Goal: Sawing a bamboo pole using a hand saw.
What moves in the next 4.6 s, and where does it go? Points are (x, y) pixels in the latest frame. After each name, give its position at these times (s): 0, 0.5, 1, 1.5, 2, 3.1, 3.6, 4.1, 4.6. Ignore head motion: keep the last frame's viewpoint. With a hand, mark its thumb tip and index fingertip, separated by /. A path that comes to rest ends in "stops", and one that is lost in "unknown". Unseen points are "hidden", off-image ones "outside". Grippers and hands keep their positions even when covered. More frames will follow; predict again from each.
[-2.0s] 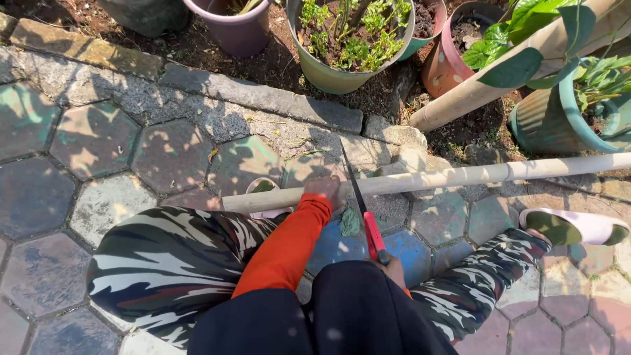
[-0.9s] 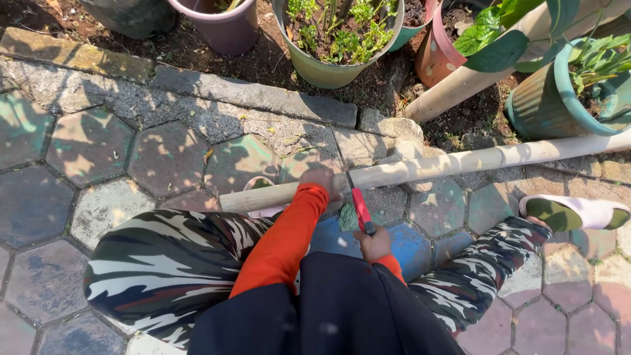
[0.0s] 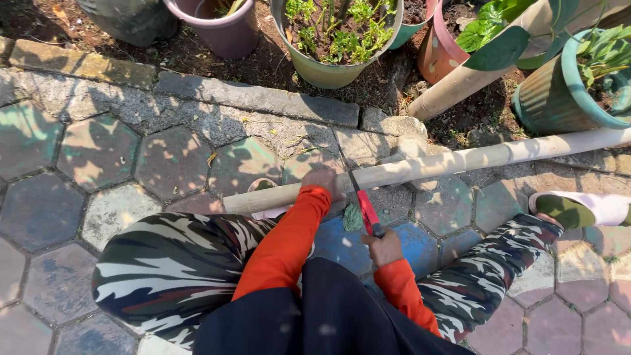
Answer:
hand saw with red handle: (360, 192) (358, 190) (407, 223) (381, 225) (373, 227) (368, 204) (372, 199) (368, 188) (371, 207)
left hand: (342, 197)/(328, 180) (341, 198)/(326, 179) (344, 198)/(326, 176) (332, 201)/(328, 172) (326, 192)/(325, 172) (323, 190)/(322, 178) (331, 191)/(325, 174) (333, 195)/(324, 181) (327, 191)/(322, 181)
right hand: (362, 242)/(368, 245) (357, 240)/(364, 243) (402, 275)/(406, 282) (382, 273)/(386, 278) (377, 277)/(381, 281) (372, 251)/(377, 256) (375, 249)/(380, 257) (372, 235)/(376, 244) (374, 255)/(379, 261)

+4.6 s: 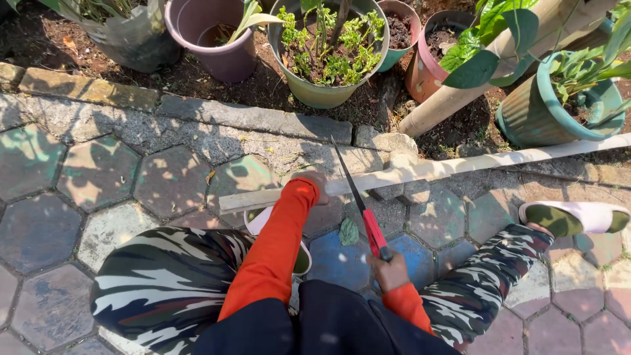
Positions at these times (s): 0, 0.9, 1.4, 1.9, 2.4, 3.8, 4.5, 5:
hand saw with red handle: (364, 209) (368, 215) (365, 209) (361, 197) (355, 177) (362, 195) (357, 185) (359, 203)
long pale bamboo pole: (454, 167) (455, 158) (454, 156) (451, 155) (454, 153) (450, 154) (452, 151) (456, 161)
right hand: (368, 256)/(373, 262) (372, 262)/(375, 265) (369, 258)/(375, 265) (365, 244)/(369, 249) (360, 223)/(367, 231) (370, 243)/(375, 249) (365, 234)/(372, 242) (364, 247)/(369, 253)

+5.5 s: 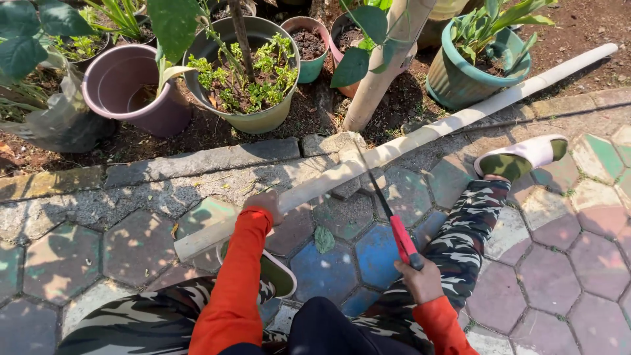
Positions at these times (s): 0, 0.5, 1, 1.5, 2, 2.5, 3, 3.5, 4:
hand saw with red handle: (390, 215) (411, 212) (395, 207) (390, 204) (390, 209) (372, 176) (379, 186) (382, 188) (385, 195)
left hand: (278, 217)/(273, 202) (247, 217)/(246, 200) (246, 217)/(244, 198) (247, 214)/(240, 187) (243, 213)/(241, 188) (242, 210)/(241, 189) stops
right hand: (396, 266)/(403, 273) (411, 256)/(413, 260) (401, 250)/(405, 253) (398, 244)/(401, 247) (396, 246)/(399, 245) (382, 214)/(389, 220) (385, 223)/(391, 227) (387, 223)/(395, 225) (392, 238)/(398, 243)

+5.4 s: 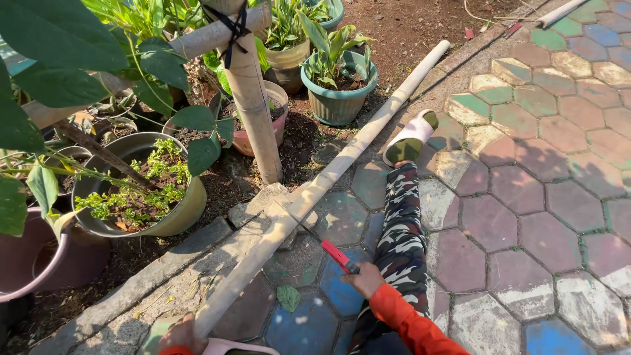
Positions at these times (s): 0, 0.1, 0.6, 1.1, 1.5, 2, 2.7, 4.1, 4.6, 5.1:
hand saw with red handle: (321, 241) (323, 243) (316, 249) (339, 250) (339, 255) (337, 229) (341, 196) (339, 203) (339, 204) (336, 211)
long pale bamboo pole: (330, 176) (329, 180) (328, 178) (333, 179) (328, 186) (319, 189) (334, 170) hidden hidden (333, 181)
left hand: (204, 340)/(194, 323) (207, 337)/(195, 318) (251, 294)/(227, 269) (258, 277)/(245, 254) (267, 284)/(245, 253) (251, 290)/(237, 268) (258, 276)/(247, 253) unknown
right hand: (343, 277)/(351, 278) (343, 279)/(351, 279) (337, 286)/(347, 284) (352, 292)/(362, 294) (359, 298)/(370, 302) (395, 253)/(409, 240) (367, 226)/(373, 226) (362, 234)/(366, 235) (362, 234)/(367, 236) (360, 240)/(365, 242)

